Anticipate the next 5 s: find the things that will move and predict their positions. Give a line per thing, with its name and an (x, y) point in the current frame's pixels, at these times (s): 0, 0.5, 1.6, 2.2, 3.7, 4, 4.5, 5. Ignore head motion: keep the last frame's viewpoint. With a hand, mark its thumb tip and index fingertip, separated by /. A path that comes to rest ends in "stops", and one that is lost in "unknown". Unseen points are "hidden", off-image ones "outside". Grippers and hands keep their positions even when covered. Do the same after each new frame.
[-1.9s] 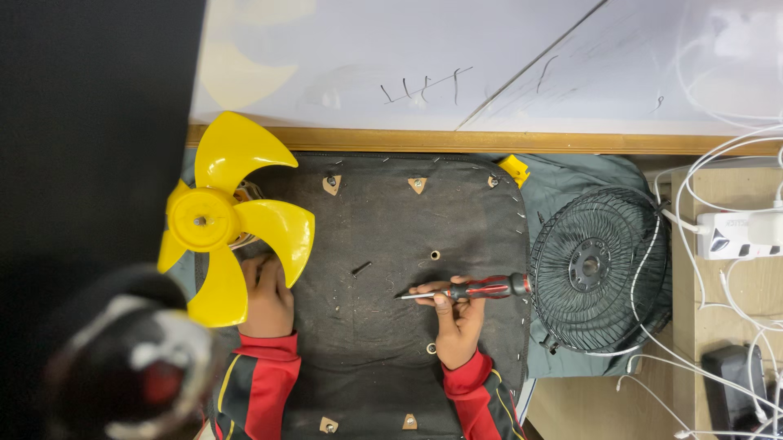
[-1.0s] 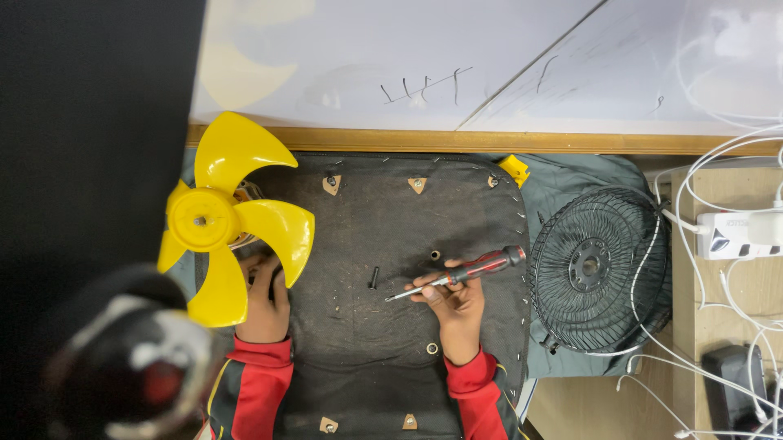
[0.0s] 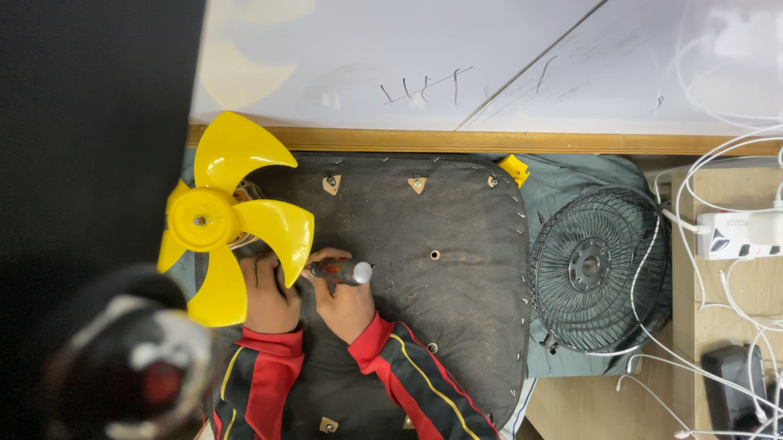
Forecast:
red and black screwdriver: (334, 270) (323, 285) (328, 286) (320, 307) (524, 281) stops
black screw: (371, 275) (371, 275) (371, 275) (371, 275) (438, 257) stops
left hand: (282, 266)/(280, 255) (288, 277)/(282, 259) (282, 275)/(259, 243) (281, 268)/(276, 259) (437, 264)/(434, 256) (437, 252)/(433, 246) (409, 279)/(414, 253) (395, 292)/(393, 258)
right hand: (306, 272)/(313, 263) (308, 279)/(310, 269) (300, 282)/(308, 263) (309, 305)/(302, 279) (499, 280)/(506, 266) (497, 279)/(505, 266) (491, 279)/(503, 264) (479, 273)/(502, 263)

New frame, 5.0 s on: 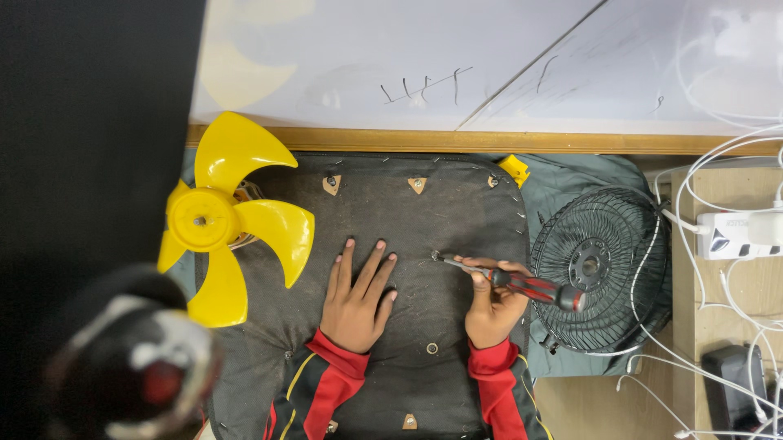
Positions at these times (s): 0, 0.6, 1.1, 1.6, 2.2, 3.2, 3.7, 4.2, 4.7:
red and black screwdriver: (516, 282) (509, 264) (477, 260) (472, 242) (474, 269) (491, 260) (484, 257) (477, 243) (468, 252)
right hand: (477, 273)/(500, 263) (468, 261)/(484, 250) (446, 257)/(443, 252) (445, 253)/(442, 247) (440, 261)/(440, 256) (448, 257)/(444, 254) (446, 258)/(443, 252) (446, 254)/(447, 248) (437, 255)/(443, 251)

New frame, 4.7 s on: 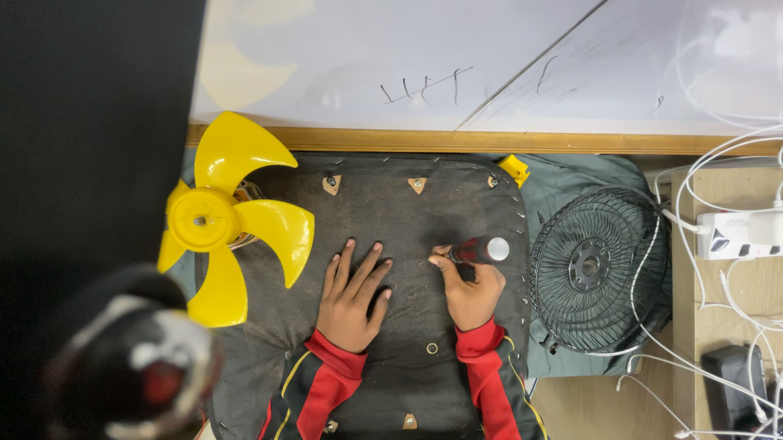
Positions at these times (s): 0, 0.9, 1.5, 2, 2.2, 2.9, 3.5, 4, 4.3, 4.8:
red and black screwdriver: (469, 252) (487, 245) (490, 274) (487, 257) (468, 260) (483, 256) (481, 234) (503, 269) (482, 259) (486, 247)
left hand: (385, 290)/(386, 264) (397, 299)/(396, 283) (389, 295)/(390, 286) (392, 300)/(391, 293) (392, 301)/(391, 292) (386, 295)/(380, 303) (376, 290)/(367, 294) (375, 282)/(380, 267) (360, 267)/(364, 258) (366, 272)/(363, 264)

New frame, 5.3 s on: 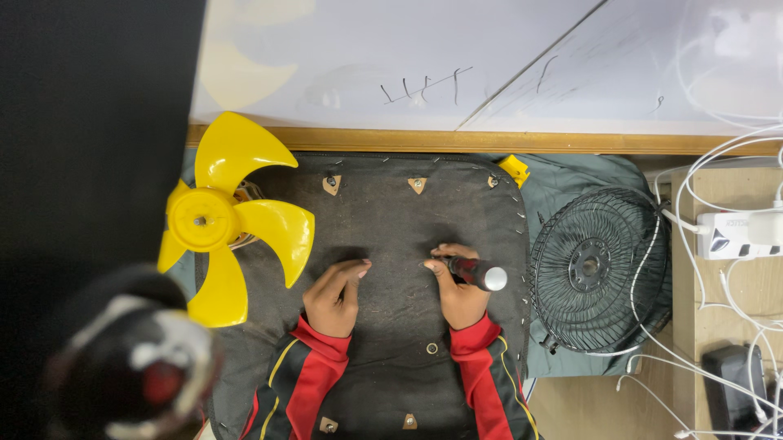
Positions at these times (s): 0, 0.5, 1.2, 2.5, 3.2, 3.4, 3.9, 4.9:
red and black screwdriver: (469, 269) (472, 241) (499, 242) (429, 213) (498, 252) (488, 249) (481, 254) (453, 243)
left hand: (356, 269)/(365, 264) (359, 268)/(363, 261) (359, 267)/(363, 260) (397, 297)/(418, 274) (390, 280)/(395, 256) stops
right hand: (430, 260)/(440, 252) (437, 258)/(440, 253) (444, 257)/(453, 249) (426, 251)/(449, 230) (457, 251)/(465, 238) (456, 252)/(461, 239) (453, 252)/(453, 248) (437, 255)/(440, 249)

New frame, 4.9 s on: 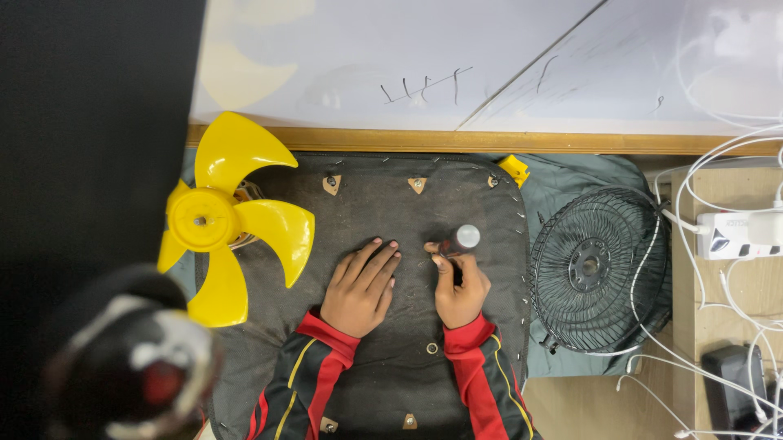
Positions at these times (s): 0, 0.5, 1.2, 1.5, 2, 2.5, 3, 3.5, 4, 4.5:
red and black screwdriver: (454, 243) (464, 246) (470, 266) (481, 255) (461, 254) (452, 275) (456, 257) (483, 263) (481, 256) (469, 254)
left hand: (389, 279)/(395, 255) (392, 279)/(397, 256) (421, 272)/(424, 250) (431, 261)/(430, 248) (433, 261)/(431, 255) (434, 259)/(432, 255) (434, 257)/(431, 250) (432, 259)/(428, 253) (430, 259)/(428, 258) (428, 259)/(426, 261)

